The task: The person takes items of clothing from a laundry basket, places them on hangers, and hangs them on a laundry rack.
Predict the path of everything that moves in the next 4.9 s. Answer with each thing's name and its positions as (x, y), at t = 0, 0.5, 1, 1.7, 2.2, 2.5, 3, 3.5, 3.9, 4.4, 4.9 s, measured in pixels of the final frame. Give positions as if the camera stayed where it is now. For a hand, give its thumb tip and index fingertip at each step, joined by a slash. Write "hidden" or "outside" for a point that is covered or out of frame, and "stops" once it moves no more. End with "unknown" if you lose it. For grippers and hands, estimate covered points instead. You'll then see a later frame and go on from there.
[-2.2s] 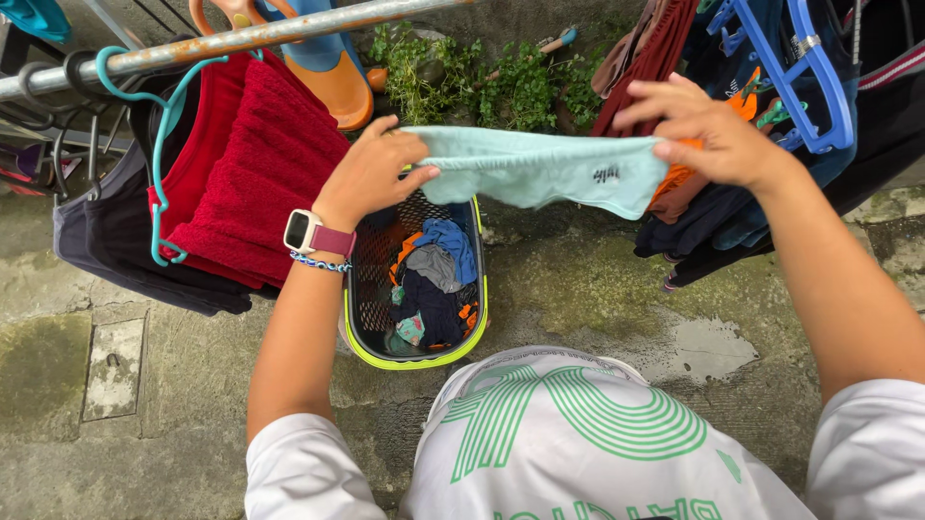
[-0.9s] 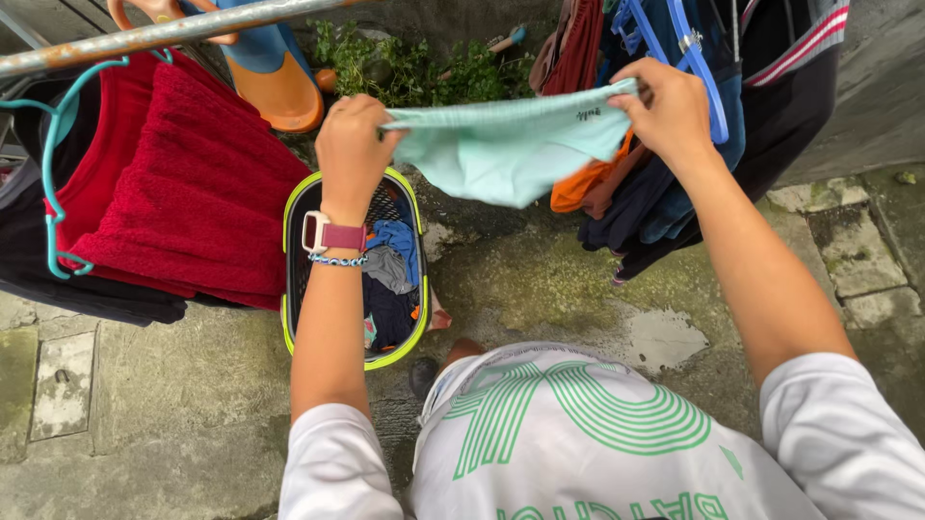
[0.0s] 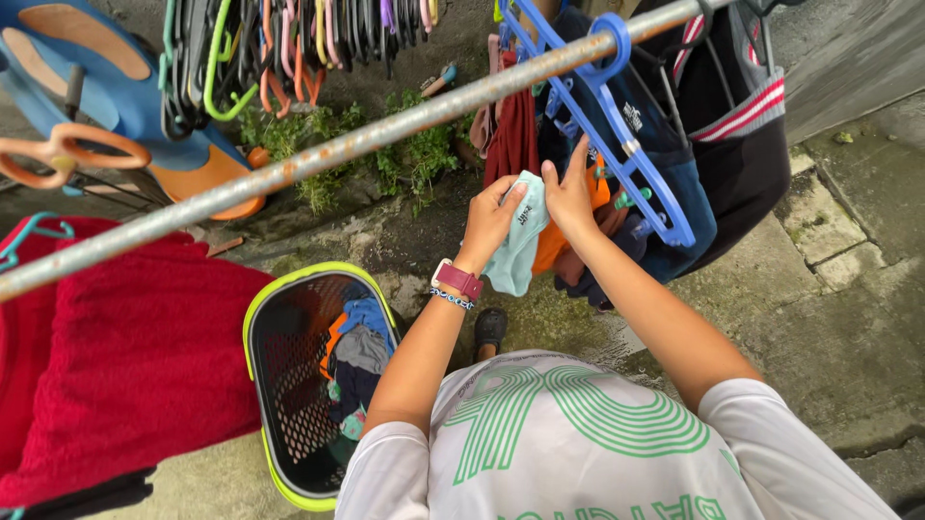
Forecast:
mint green underwear: (517, 234) (534, 185) (539, 176) (547, 189) (570, 164) stops
left hand: (524, 188)/(527, 183) (540, 143)/(540, 136) (554, 132)/(554, 128) (559, 145)/(558, 135) (562, 217)/(554, 166) (554, 239)/(538, 186) (430, 339)/(367, 309) (309, 433)/(257, 397) (275, 426)/(241, 394) (316, 387)/(300, 360) (370, 364)/(360, 343)
right hand: (546, 163)/(589, 132) (594, 135)/(593, 118) (593, 127)/(592, 130) (574, 151)/(580, 137) (561, 211)/(599, 170) (558, 235)/(590, 186) (474, 329)/(476, 272) (398, 380)/(384, 324) (341, 392)/(333, 344) (378, 366)/(356, 330) (384, 371)/(365, 339)

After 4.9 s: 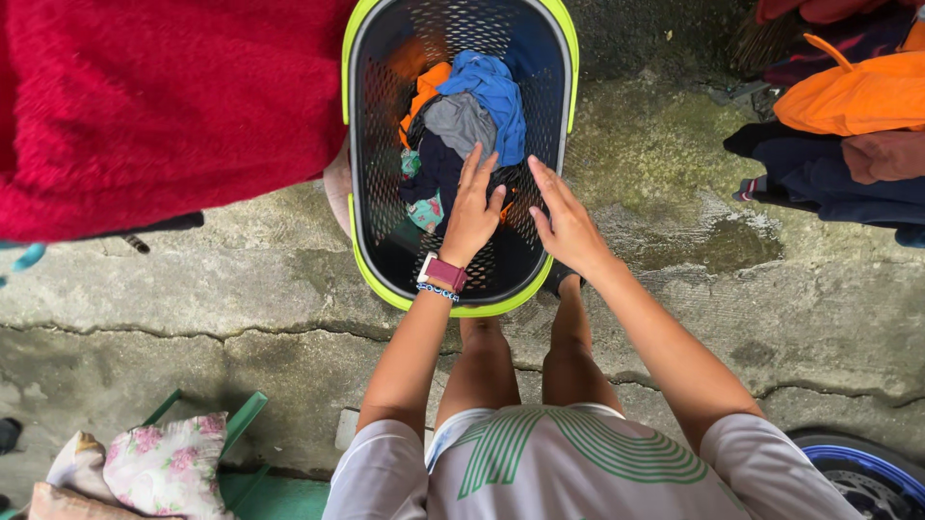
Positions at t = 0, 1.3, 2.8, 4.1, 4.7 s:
blue sleeveless shirt: (491, 98) (491, 98) (660, 228) (743, 193) (729, 205)
left hand: (500, 188)/(494, 154) (490, 163)/(491, 162) (725, 299)/(659, 156) (793, 360)/outside (638, 242)/(644, 195)
right hand: (533, 210)/(533, 158) (506, 208)/(494, 183) (869, 215)/(710, 183) (788, 309)/(759, 189) outside/(920, 218)

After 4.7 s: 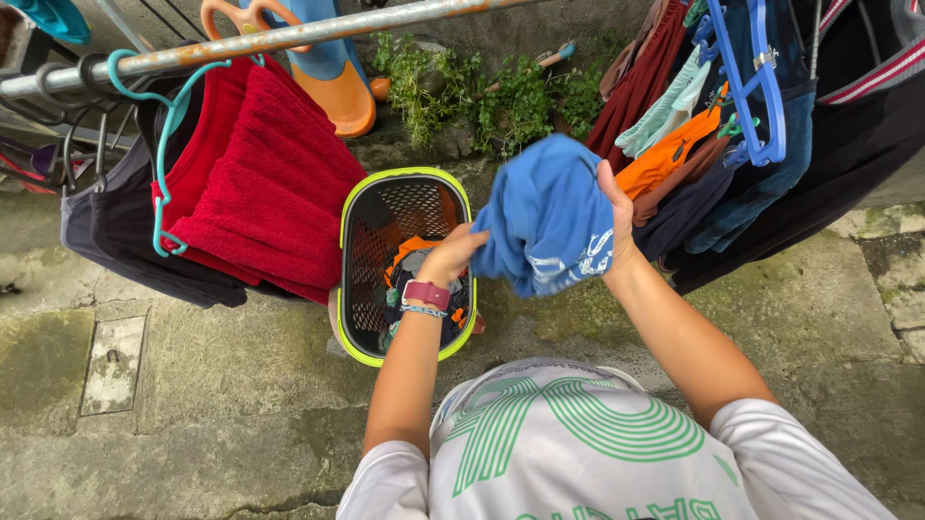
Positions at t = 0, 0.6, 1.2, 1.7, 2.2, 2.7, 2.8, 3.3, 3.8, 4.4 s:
blue sleeveless shirt: (546, 217) (560, 213) (508, 215) (542, 222) (606, 189) (561, 219) (557, 217) (553, 208) (550, 204) (536, 124)
left hand: (496, 233)/(502, 217) (535, 209)/(525, 185) (470, 159)/(493, 174) (569, 247)/(555, 226) (503, 227)/(510, 215) (471, 192)/(478, 174) (465, 184)/(472, 172) (481, 183)/(490, 162) (525, 136)/(528, 125) (516, 85)/(528, 47)
right hand: (608, 157)/(550, 160) (624, 182)/(557, 167) (633, 201)/(635, 196) (576, 176)/(553, 156) (669, 163)/(678, 93) (669, 167)/(671, 142) (673, 166)/(687, 141) (656, 171)/(653, 150) (629, 152)/(627, 140) outside

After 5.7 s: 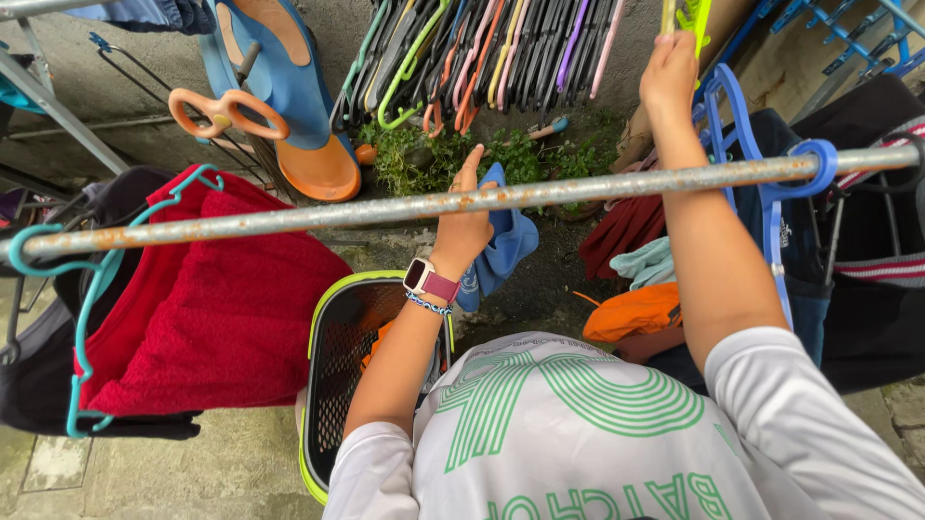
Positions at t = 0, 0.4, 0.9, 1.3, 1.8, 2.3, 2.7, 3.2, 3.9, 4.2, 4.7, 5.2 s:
blue sleeveless shirt: (502, 243) (495, 317) (465, 428) (426, 439) outside outside outside outside outside outside (614, 510) (547, 486)
pale yellow plastic hanger: (668, 17) (625, 145) (590, 360) (569, 439) (436, 498) outside (527, 500) outside outside (646, 514) (646, 476) (608, 476)
left hand: (484, 209)/(486, 171) (472, 274)/(482, 256) (425, 360)/(431, 343) (391, 385)/(395, 357) (455, 458)/(444, 431) outside/(483, 497) (549, 499)/(517, 467) outside/(606, 500) (571, 418)/(572, 389) (532, 366)/(517, 329) (548, 341)/(544, 333) (436, 320)/(438, 322)
right hand: (668, 35)/(667, 40) (627, 195)/(629, 196) (683, 411)/(670, 408) (696, 461)/(685, 456) (578, 445)/(586, 437) (529, 452)/(508, 427) (645, 503)/(649, 490) outside outside outside outside outside

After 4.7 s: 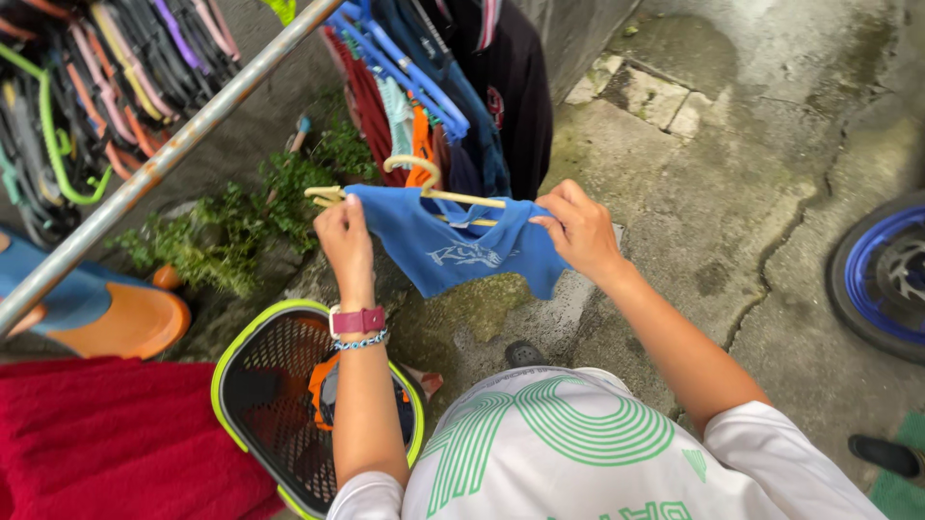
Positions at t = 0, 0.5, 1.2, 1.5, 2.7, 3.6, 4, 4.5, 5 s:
blue sleeveless shirt: (455, 243) (394, 258) (319, 306) (253, 441) outside outside stops
pale yellow plastic hanger: (429, 194) (393, 208) (225, 308) outside outside hidden hidden hidden hidden
left hand: (354, 200)/(354, 202) (249, 237)/(255, 240) (322, 303)/(312, 284) (177, 509)/(174, 487) outside (260, 440)/(196, 447) (326, 429)/(281, 422) (380, 417)/(356, 410) (395, 394)/(378, 393)
right hand: (533, 217)/(539, 207) (505, 208)/(510, 196) (397, 353)/(365, 329) (369, 362)/(349, 356) (333, 397)/(325, 393) (328, 379)/(308, 358) (338, 385)/(305, 365) (358, 388)/(330, 378) (365, 387)/(349, 389)

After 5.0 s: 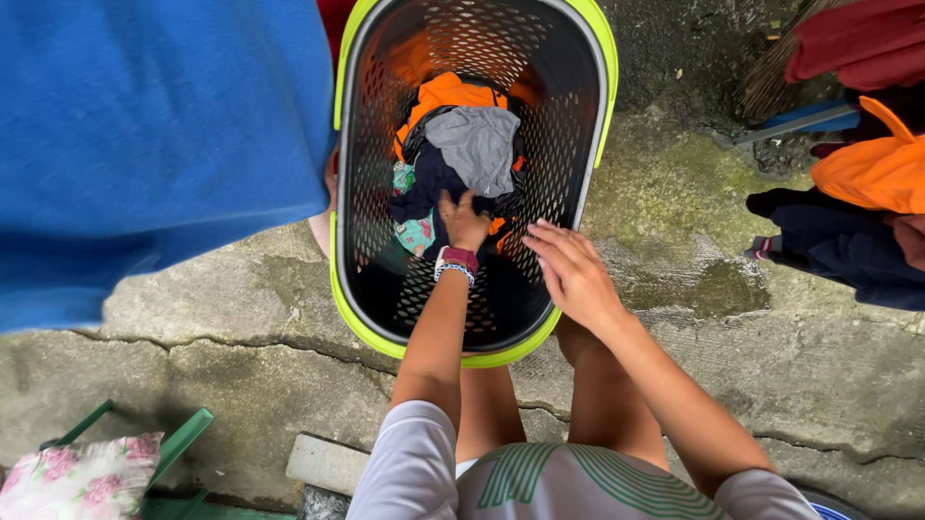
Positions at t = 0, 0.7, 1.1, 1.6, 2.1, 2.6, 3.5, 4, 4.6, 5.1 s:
navy shirt with clownfish print: (434, 185) (453, 207) (481, 247) (509, 263) (634, 336) (752, 336) (912, 411) outside (870, 474) outside
left hand: (484, 215)/(471, 190) (459, 205)/(441, 202) (524, 259)/(531, 237) (533, 314)/(527, 304) (524, 261)/(536, 240) outside (823, 423)/(901, 383) (726, 463)/(696, 420) outside outside
right hand: (542, 259)/(528, 240) (537, 267)/(521, 253) (519, 294)/(526, 240) (587, 292)/(585, 277) (753, 353)/(816, 323) (700, 326)/(658, 278) outside outside outside outside

